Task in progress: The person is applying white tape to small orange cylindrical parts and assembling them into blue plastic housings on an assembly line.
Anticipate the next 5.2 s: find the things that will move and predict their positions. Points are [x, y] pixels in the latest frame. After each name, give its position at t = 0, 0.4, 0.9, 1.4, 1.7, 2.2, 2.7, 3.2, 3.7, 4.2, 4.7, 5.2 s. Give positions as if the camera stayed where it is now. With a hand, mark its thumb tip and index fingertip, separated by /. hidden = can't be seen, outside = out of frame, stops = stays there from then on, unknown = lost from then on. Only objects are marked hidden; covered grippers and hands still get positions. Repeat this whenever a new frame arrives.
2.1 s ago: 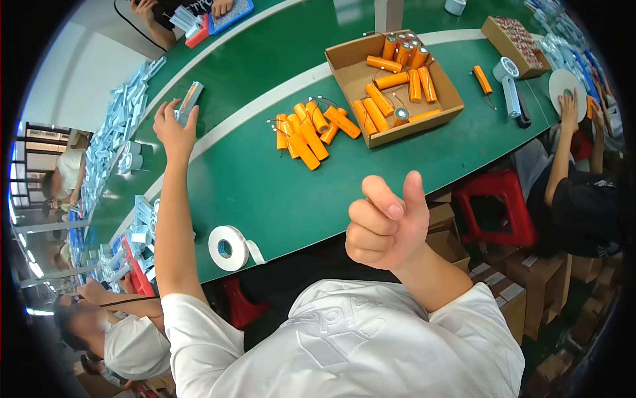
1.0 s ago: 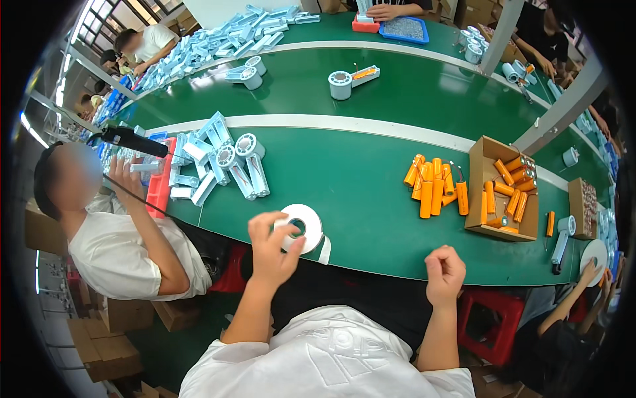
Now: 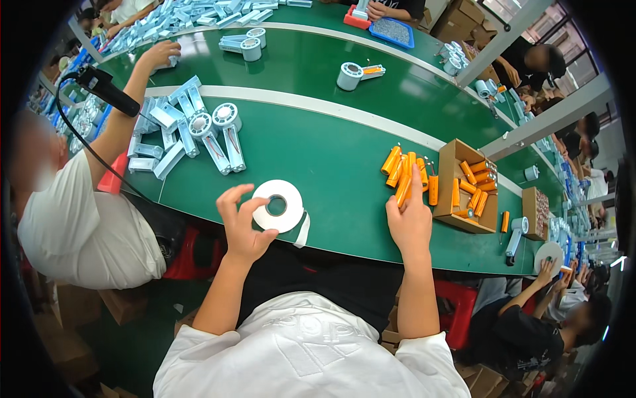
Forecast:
white tape roll: [277, 206] [277, 206] [277, 206] [277, 206] [277, 206] [277, 206] [277, 206] [290, 216] [278, 186] [297, 223] [303, 230] [307, 203]
orange cylindrical battery: [403, 191] [412, 201] [425, 201] [358, 249] [353, 248] [351, 249] [352, 258] [347, 224] [316, 253] [357, 239] [341, 237] [352, 203]
left hand: [282, 227]/[265, 203] [359, 249]/[362, 242] [359, 250]/[363, 244] [357, 253]/[365, 238] [355, 255]/[360, 238] [347, 257]/[356, 238] [334, 268]/[346, 245] [284, 247]/[284, 229] [296, 223]/[278, 200] [294, 252]/[290, 230] [297, 256]/[297, 239] [332, 230]/[318, 209]
right hand: [399, 202]/[419, 169] [411, 217]/[439, 186] [435, 212]/[462, 187] [373, 256]/[386, 209] [378, 243]/[391, 197] [351, 267]/[353, 239] [345, 273]/[355, 249] [339, 238]/[350, 198] [313, 269]/[317, 227] [355, 256]/[356, 214] [338, 251]/[336, 214] [332, 205]/[378, 188]

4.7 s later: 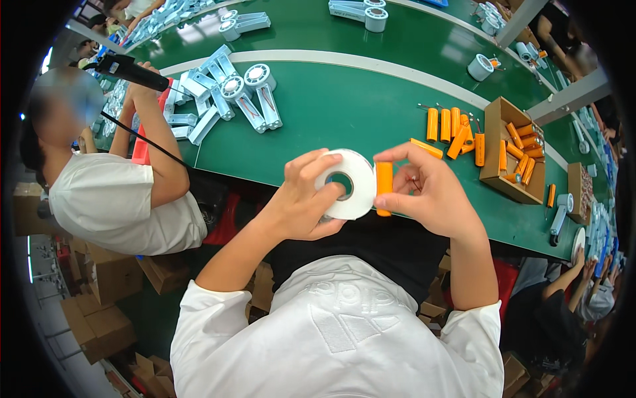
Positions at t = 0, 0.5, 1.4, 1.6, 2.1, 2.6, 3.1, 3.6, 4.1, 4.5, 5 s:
white tape roll: [344, 184] [347, 153] [312, 161] [308, 172] stops
orange cylindrical battery: [384, 188] [395, 147] [462, 135] [458, 169] [464, 195] [464, 194] [462, 186] [459, 185] [457, 193] [457, 195] [434, 198]
light blue fan housing: [243, 27] [243, 27] [243, 27] [243, 27] [294, 18] [305, 22] [362, 99] [358, 112] [404, 168] [398, 167] [366, 163]
light blue fan housing: [243, 17] [243, 17] [243, 17] [243, 17] [297, 10] [306, 15] [352, 87] [344, 85] stops
left hand: [337, 213]/[338, 194] [374, 182]/[359, 161] [324, 196]/[312, 171] [309, 179]/[299, 159] [274, 31]/[281, 13] [277, 40]/[295, 17] [309, 110]/[335, 89] [308, 113]/[324, 107] [352, 152]/[360, 152] [356, 155]/[357, 155] [378, 170]/[378, 169]
right hand: [380, 206]/[379, 166] [373, 153]/[421, 133] [463, 142]/[477, 124] [457, 177]/[473, 154] [458, 204]/[477, 177] [459, 201]/[476, 174] [460, 194]/[474, 165] [458, 194]/[473, 163] [455, 203]/[471, 170] [452, 208]/[471, 177] [420, 200]/[448, 207]

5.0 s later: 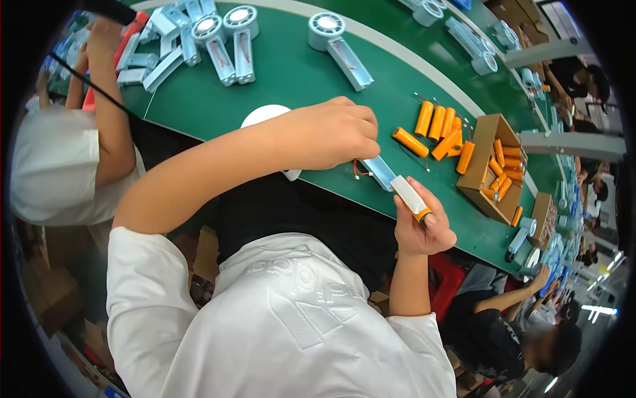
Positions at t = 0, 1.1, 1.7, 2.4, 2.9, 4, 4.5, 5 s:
orange cylindrical battery: [411, 199] hidden [366, 168] [374, 170] [380, 172] outside [453, 19] [453, 19]
light blue fan housing: [379, 170] [361, 169] [360, 163] [349, 155] [376, 167] outside [440, 20] [440, 20]
orange cylindrical battery: [410, 142] [410, 142] [410, 142] [410, 142] [410, 142] [402, 136] [416, 165] [365, 200]
left hand: [355, 154]/[354, 153] [350, 157]/[356, 155] [349, 150]/[364, 141] [343, 149]/[363, 138] [347, 151]/[359, 152] outside [382, 180]/[415, 154] [355, 223]/[370, 195]
right hand: [394, 197]/[427, 215] [376, 176]/[372, 152] [370, 175]/[376, 156] [350, 201]/[360, 166] [384, 173]/[396, 145] [399, 153]/[413, 137] [400, 178]/[425, 158] [383, 212]/[397, 170]

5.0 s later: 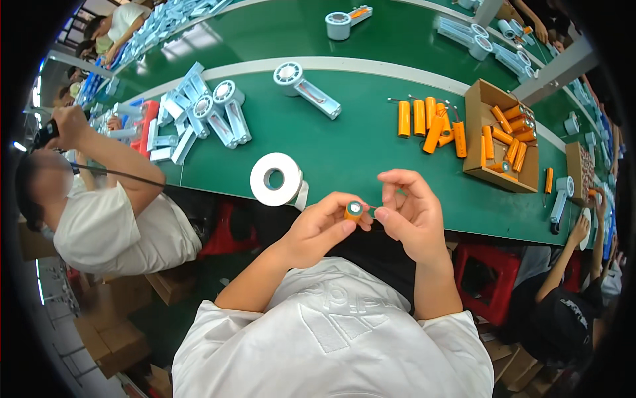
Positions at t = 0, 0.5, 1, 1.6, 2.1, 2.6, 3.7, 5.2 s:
white tape roll: [275, 179] [275, 179] [275, 179] [285, 185] [281, 160] [308, 193] [334, 180] [280, 161]
light blue fan housing: [306, 90] [306, 90] [306, 90] [306, 90] [306, 90] [306, 90] [306, 90] [331, 122]
orange cylindrical battery: [353, 211] [335, 217] [337, 221] [350, 191] [327, 205] [370, 200] [370, 166] [441, 180]
left hand: [356, 234]/[364, 206] [350, 231]/[357, 211] [353, 236]/[361, 209] [281, 214]/[280, 194] [306, 192]/[289, 175] [309, 215]/[301, 191] [358, 202]/[342, 185] [311, 120]/[312, 116]
right hand: [375, 218]/[377, 176] [366, 235]/[344, 197] [350, 235]/[339, 215] [353, 197]/[354, 155] [330, 213]/[325, 173] [376, 203]/[373, 163] [354, 172]/[390, 145] [427, 191]/[452, 165]

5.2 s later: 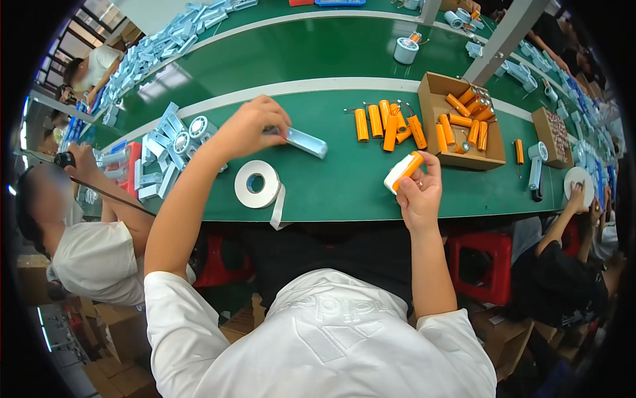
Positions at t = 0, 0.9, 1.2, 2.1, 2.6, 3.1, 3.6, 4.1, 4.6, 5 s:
light blue fan housing: [297, 139] [310, 201] [298, 201] [238, 186] [236, 188] [215, 205] [297, 51] [315, 43] stops
orange cylindrical battery: [404, 172] [375, 204] [353, 194] hidden hidden [317, 205] [333, 56] hidden hidden hidden
orange cylindrical battery: [391, 133] [391, 133] [391, 133] [391, 133] [391, 133] [391, 133] [391, 133] [389, 136] [325, 212] [309, 220]
left hand: [279, 141]/[279, 137] [333, 192]/[331, 192] [330, 194]/[326, 192] [330, 201]/[317, 205] [324, 211]/[311, 217] [296, 215]/[283, 217] [254, 190]/[246, 183] [254, 195]/[249, 191] [336, 219]/[331, 197] [331, 231]/[327, 214]
right hand: [395, 186]/[415, 157] [373, 204]/[379, 203] [363, 202]/[346, 185] [343, 194]/[336, 188] [340, 203]/[334, 199] [335, 210]/[330, 212] [346, 53]/[346, 66] [393, 135]/[404, 124] [330, 216]/[342, 196] [332, 209]/[332, 177]

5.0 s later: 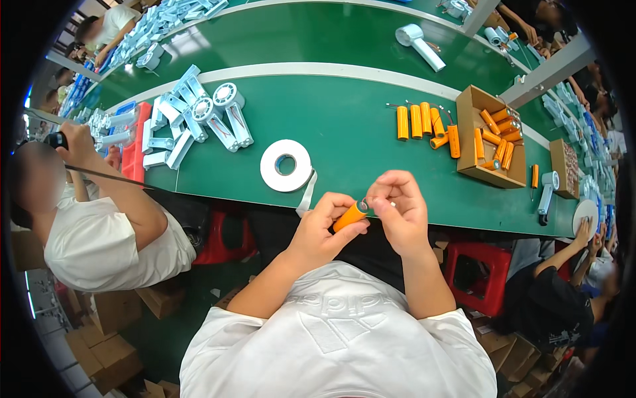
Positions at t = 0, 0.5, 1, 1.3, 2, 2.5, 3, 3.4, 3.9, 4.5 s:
white tape roll: [285, 165] [285, 165] [285, 165] [285, 165] [289, 174] [298, 146] [328, 198] [326, 186] [314, 179] [292, 173]
orange cylindrical battery: [350, 216] [347, 209] [344, 217] [361, 216] [343, 189] [332, 224] [369, 205] [359, 168] [347, 146] [401, 121]
left hand: [361, 227]/[359, 209] [350, 222]/[355, 204] [351, 226]/[352, 205] [321, 218]/[328, 193] [306, 201]/[287, 183] [322, 175]/[298, 158] [319, 221]/[318, 204] [328, 219]/[327, 196] [332, 201]/[322, 179] [308, 206]/[307, 187]
right hand: [369, 205]/[374, 173] [373, 221]/[362, 181] [350, 230]/[343, 206] [357, 233]/[362, 204] [340, 202]/[336, 160] [336, 234]/[333, 192] [372, 215]/[359, 176] [358, 177]/[350, 144] [332, 158]/[356, 129] [398, 125]/[419, 106]

